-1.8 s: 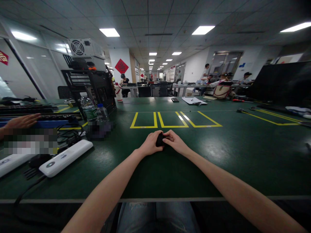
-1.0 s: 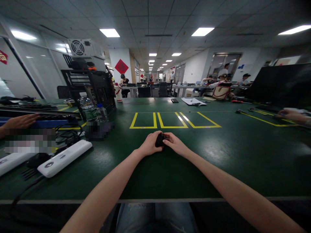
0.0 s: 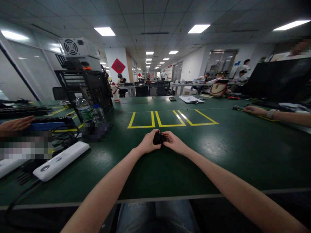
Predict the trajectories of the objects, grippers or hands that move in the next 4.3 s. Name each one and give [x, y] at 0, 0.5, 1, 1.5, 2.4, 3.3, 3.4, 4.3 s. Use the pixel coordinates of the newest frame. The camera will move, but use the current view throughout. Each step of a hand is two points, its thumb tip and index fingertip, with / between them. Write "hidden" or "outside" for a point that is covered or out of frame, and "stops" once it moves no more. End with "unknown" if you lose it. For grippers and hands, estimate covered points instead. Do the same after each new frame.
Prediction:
black computer mouse: [158, 138] [157, 136] [124, 159] [70, 177] [161, 140] stops
left hand: [161, 145]/[161, 132] [162, 143]/[159, 132] [130, 169]/[132, 150] [74, 184]/[79, 164] [167, 147]/[166, 130] [164, 147]/[165, 132] stops
right hand: [164, 143]/[162, 134] [166, 147]/[165, 139] [127, 166]/[128, 151] [67, 182]/[77, 168] [165, 138]/[163, 134] [165, 139]/[162, 136] [165, 142]/[163, 136] [165, 138]/[163, 136]

